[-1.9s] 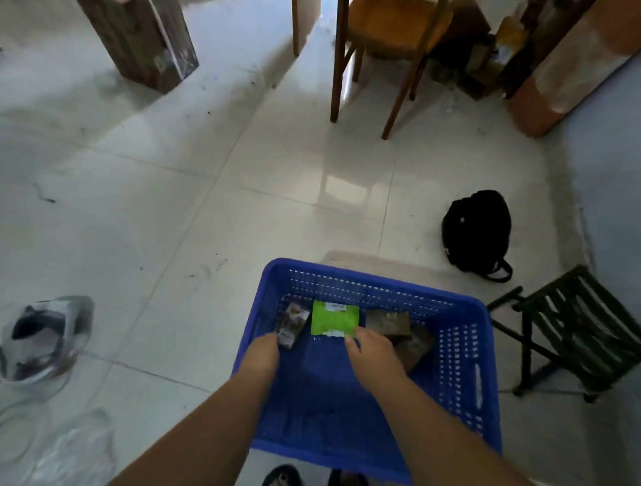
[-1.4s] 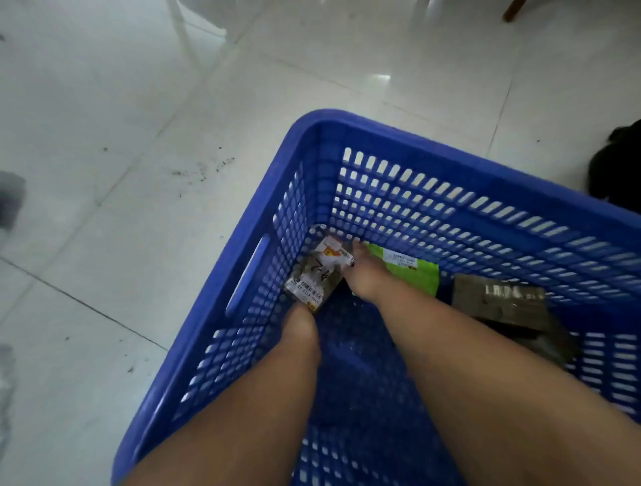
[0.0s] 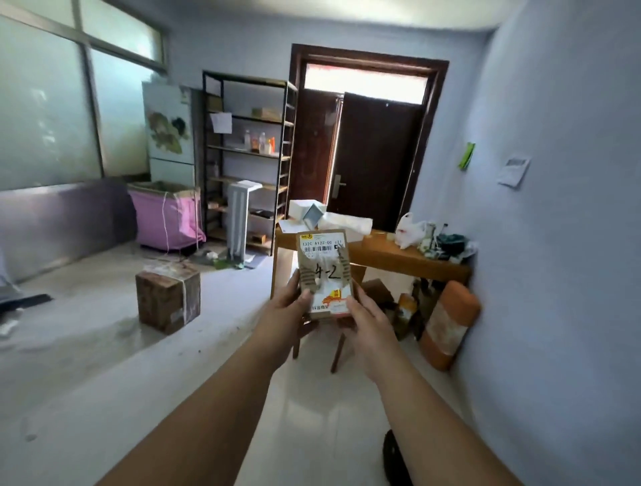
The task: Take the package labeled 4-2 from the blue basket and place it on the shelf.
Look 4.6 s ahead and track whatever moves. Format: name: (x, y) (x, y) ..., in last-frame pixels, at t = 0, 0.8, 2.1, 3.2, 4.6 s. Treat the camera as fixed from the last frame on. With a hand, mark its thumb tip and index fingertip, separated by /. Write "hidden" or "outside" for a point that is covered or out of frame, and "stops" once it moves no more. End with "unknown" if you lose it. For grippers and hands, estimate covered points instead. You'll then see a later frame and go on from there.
small cardboard box labeled 4-2: (324, 273) (465, 279) hidden hidden hidden
left hand: (312, 294)/(316, 270) (429, 302)/(427, 267) unknown
right hand: (343, 300)/(343, 284) (468, 320)/(481, 277) unknown

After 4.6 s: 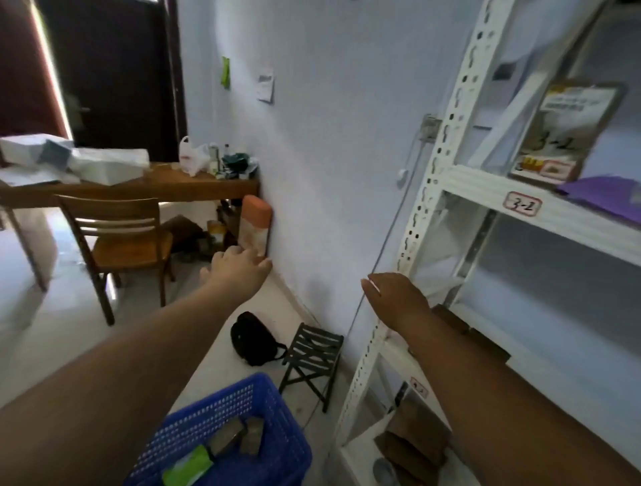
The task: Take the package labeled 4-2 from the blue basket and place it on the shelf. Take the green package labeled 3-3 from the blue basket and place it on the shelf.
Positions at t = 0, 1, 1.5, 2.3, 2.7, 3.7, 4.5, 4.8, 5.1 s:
green plastic mailer labeled 3-3: (187, 468) (187, 468) (187, 468) (177, 447) (149, 325) (145, 237) (162, 202) (165, 199) (168, 201)
left hand: (269, 258)/(258, 259) (144, 399)/(134, 406) outside (157, 459)/(160, 455) (134, 333)/(124, 314) (144, 246)/(117, 242) (145, 206)/(148, 204) (144, 202)/(151, 201) (150, 202)/(145, 191)
right hand: (365, 279)/(369, 282) (211, 374)/(218, 383) (209, 460)/(215, 464) (196, 438)/(197, 438) (170, 304)/(160, 313) (150, 248)/(151, 235) (177, 202)/(190, 182) (179, 214)/(203, 169) (188, 225)/(195, 174)

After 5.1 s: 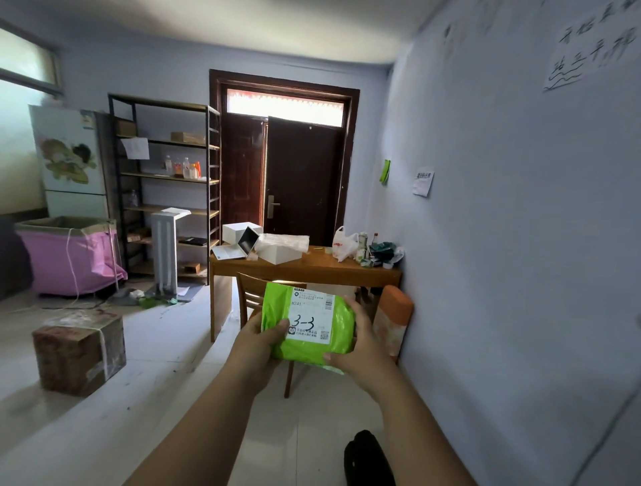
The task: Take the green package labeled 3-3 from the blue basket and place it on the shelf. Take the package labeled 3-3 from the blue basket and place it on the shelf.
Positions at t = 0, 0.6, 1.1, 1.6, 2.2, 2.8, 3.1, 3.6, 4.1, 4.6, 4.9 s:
green plastic mailer labeled 3-3: (307, 325) (347, 354) (550, 428) hidden hidden hidden hidden hidden hidden hidden hidden
left hand: (290, 325)/(288, 308) (329, 395)/(328, 318) (510, 470)/(511, 351) unknown
right hand: (321, 360)/(341, 297) (363, 403)/(377, 320) outside/(603, 403) unknown

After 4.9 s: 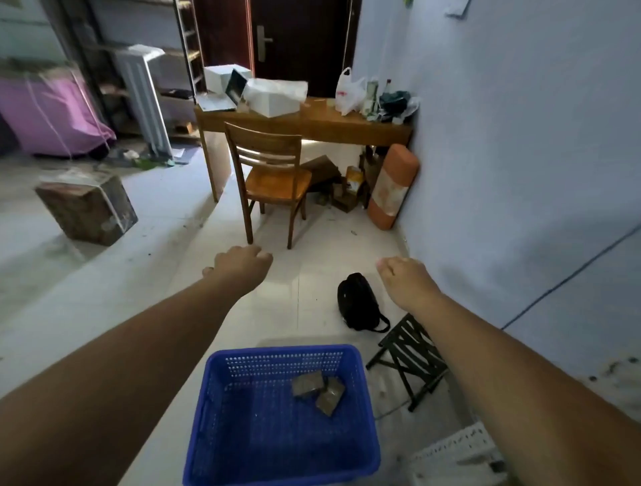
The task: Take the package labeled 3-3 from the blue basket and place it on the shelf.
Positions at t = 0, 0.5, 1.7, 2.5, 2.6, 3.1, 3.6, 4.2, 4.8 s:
small cardboard box labeled 3-3: (307, 384) (307, 384) (301, 370) (286, 152) (287, 118) (293, 85) (356, 101) outside hidden
left hand: (266, 253)/(262, 264) (287, 350)/(279, 349) (287, 362)/(283, 359) (264, 150)/(264, 151) (273, 138)/(271, 122) (272, 123)/(271, 93) (327, 138)/(324, 107) outside unknown
right hand: (385, 261)/(384, 271) (352, 349)/(353, 364) (316, 369)/(310, 375) (294, 179)/(291, 176) (295, 148)/(300, 138) (311, 122)/(318, 98) (367, 144)/(379, 105) outside unknown

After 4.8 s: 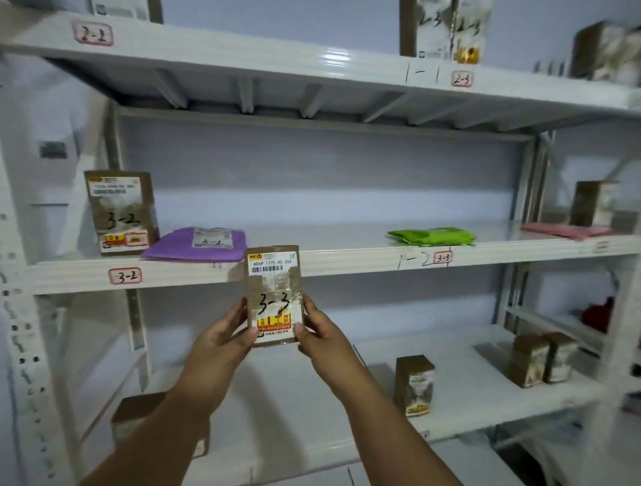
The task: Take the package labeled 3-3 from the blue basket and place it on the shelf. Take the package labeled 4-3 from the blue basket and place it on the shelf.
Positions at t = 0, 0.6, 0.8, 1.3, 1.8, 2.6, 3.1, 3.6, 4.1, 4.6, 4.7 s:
small cardboard box labeled 3-3: (274, 296) (398, 206) (395, 206) (388, 212) stops
left hand: (265, 329)/(253, 298) (393, 236)/(385, 208) (391, 230)/(382, 206) (380, 235)/(377, 218) (360, 240)/(339, 216) outside unknown
right hand: (293, 322)/(292, 290) (418, 230)/(414, 201) (409, 226)/(405, 204) (401, 231)/(400, 221) (399, 229)/(399, 223) outside outside outside outside outside outside

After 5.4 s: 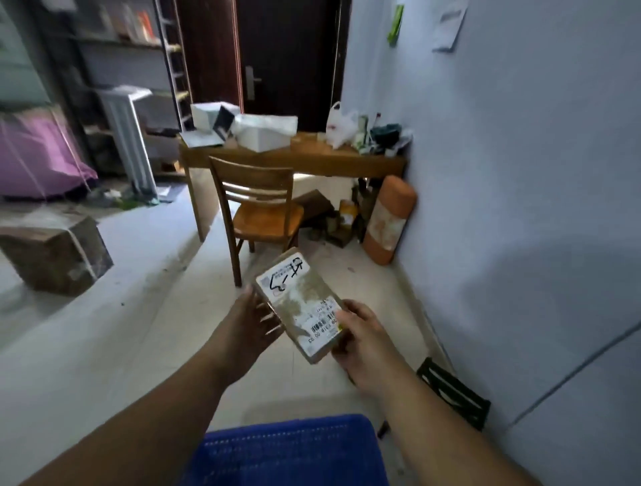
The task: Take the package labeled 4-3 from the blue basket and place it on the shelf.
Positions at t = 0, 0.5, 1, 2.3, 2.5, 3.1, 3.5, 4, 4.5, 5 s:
small cardboard box labeled 4-3: (303, 305) (371, 103) (329, 70) (574, 192) outside hidden hidden hidden hidden hidden
left hand: (262, 286)/(284, 291) (286, 85)/(310, 95) (301, 128)/(307, 93) (501, 267)/(500, 203) outside unknown
right hand: (330, 319)/(331, 308) (406, 1)/(432, 6) (360, 92)/(374, 69) outside unknown

